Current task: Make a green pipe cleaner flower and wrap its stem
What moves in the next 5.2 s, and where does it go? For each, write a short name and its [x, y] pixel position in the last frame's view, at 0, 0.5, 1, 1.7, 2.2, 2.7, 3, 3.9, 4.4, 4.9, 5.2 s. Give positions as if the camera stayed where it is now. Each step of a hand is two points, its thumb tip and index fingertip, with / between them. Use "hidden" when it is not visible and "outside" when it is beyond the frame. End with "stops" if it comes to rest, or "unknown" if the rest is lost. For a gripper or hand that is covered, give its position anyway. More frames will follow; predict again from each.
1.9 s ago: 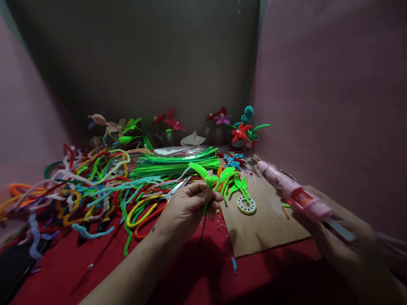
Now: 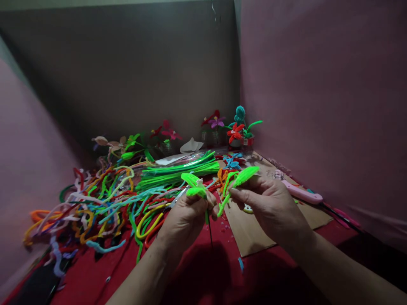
green pipe cleaner flower: [198, 189] [205, 189] [211, 193] [211, 195] [212, 189] [220, 200] [217, 195] [197, 178] stops
green pipe cleaner petal: [245, 176] [227, 184] [223, 185] [221, 188] [221, 183] [230, 198] [226, 191] hidden hidden hidden hidden
green pipe cleaner petal: [245, 182] [245, 182] [245, 182] [245, 182] [245, 182] [245, 182] [245, 182] [245, 182] [245, 178] [244, 174] [242, 173]
left hand: [211, 199]/[211, 203] [212, 203]/[209, 201] [213, 208]/[209, 204] [217, 212]/[217, 202] [219, 205]/[220, 202] [223, 218]/[222, 219] [220, 211]/[220, 214] [202, 187]/[199, 202] [202, 187]/[198, 201] stops
right hand: [231, 191]/[231, 194] [217, 204]/[206, 198] [219, 211]/[205, 203] [212, 211]/[205, 206] [216, 202]/[211, 200] [222, 213]/[219, 220] [220, 207]/[216, 215] [239, 167]/[237, 170] [240, 188]/[242, 186] [248, 178]/[248, 183] [248, 179]/[249, 184]

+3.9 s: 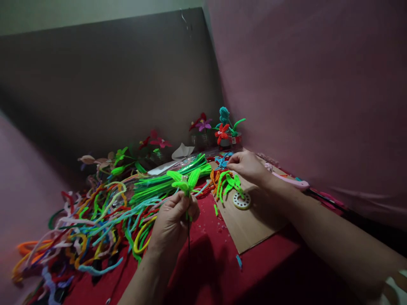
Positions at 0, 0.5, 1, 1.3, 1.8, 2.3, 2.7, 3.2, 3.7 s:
green pipe cleaner flower: [185, 184] [186, 183] [186, 184] [186, 183] [188, 184] [187, 184] [187, 183] [197, 188] [202, 189]
green pipe cleaner petal: [230, 180] [230, 180] [230, 180] [230, 180] [229, 182] [228, 177] [228, 175] [213, 179] [216, 184]
green pipe cleaner petal: [237, 182] [236, 177] [235, 173] [233, 172] hidden hidden hidden [231, 176] [231, 176]
left hand: [190, 193]/[189, 208] [190, 192]/[188, 206] [190, 192]/[188, 205] [190, 192]/[188, 205] [190, 192]/[188, 204] [191, 192]/[189, 203] [191, 192]/[191, 203] [202, 197]/[206, 198] [206, 200]/[207, 202]
right hand: [229, 166]/[228, 170] [233, 186]/[235, 184] [240, 175]/[241, 180] [239, 176]/[240, 182] [230, 183]/[235, 186] [236, 186]/[237, 190] [230, 189]/[236, 188] [209, 198]/[206, 193] [210, 205]/[208, 202]

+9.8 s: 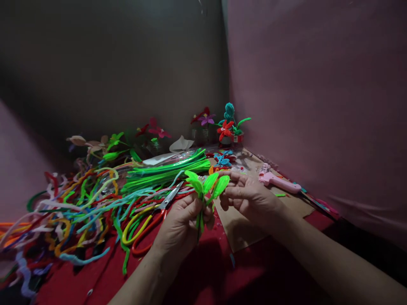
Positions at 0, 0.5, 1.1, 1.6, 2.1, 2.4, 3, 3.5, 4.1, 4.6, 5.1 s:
green pipe cleaner flower: [203, 186] [206, 190] [213, 194] [213, 190] [214, 192] [213, 192] [213, 209] [213, 216] [214, 202] [211, 189] [213, 214]
green pipe cleaner petal: [221, 185] [228, 192] [233, 198] [231, 193] [232, 196] [230, 190] [235, 216] [235, 224] [231, 209] hidden hidden
left hand: [203, 197]/[205, 204] [206, 201]/[208, 208] [212, 207]/[212, 213] [215, 206]/[212, 213] [216, 208]/[212, 216] [216, 209]/[210, 217] [218, 225]/[209, 239] [223, 225]/[216, 233] [216, 219]/[217, 219] [210, 207]/[210, 197] [216, 227]/[212, 239]
right hand: [222, 194]/[217, 179] [224, 199]/[223, 191] [224, 203]/[226, 200] [223, 197]/[224, 197] [222, 200]/[225, 200] [219, 198]/[225, 192] [212, 225]/[209, 229] [218, 228]/[215, 236] [215, 215]/[214, 224] [209, 205]/[207, 194] [218, 228]/[211, 251]

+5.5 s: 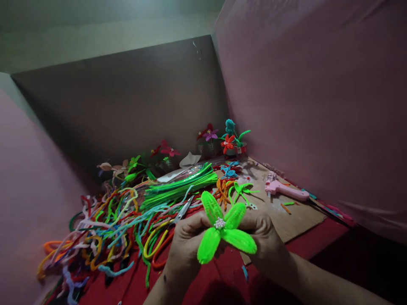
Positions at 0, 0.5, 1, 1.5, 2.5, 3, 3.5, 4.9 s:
green pipe cleaner flower: [220, 225] [224, 223] [228, 221] [226, 218] [219, 208] [216, 212] [217, 205] [219, 200]
left hand: [223, 235]/[219, 239] [224, 233]/[220, 235] [223, 230]/[221, 235] [221, 227]/[225, 237] [218, 219]/[219, 225] [220, 223]/[219, 230] [217, 216]/[217, 226] [221, 210]/[222, 210]
right hand: [223, 241]/[218, 254] [221, 241]/[221, 246] [226, 228]/[225, 240] [224, 226]/[233, 241] [216, 227]/[217, 229] [218, 222]/[222, 244] [218, 217]/[218, 231] [222, 210]/[218, 216]

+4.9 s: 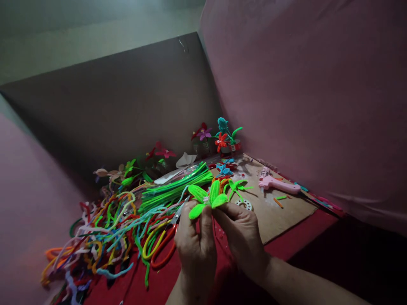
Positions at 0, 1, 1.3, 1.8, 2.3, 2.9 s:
green pipe cleaner flower: [207, 201] [213, 199] [208, 203] [205, 206] [190, 180] [190, 187]
left hand: [210, 210]/[211, 210] [219, 215]/[217, 209] [220, 222]/[218, 226] [217, 225]/[218, 237] [201, 195]/[195, 202] [199, 198]/[197, 198]
right hand: [211, 210]/[207, 216] [217, 209]/[213, 219] [213, 213]/[210, 223] [210, 217]/[219, 227] [230, 172]/[228, 174] [229, 172]/[223, 174]

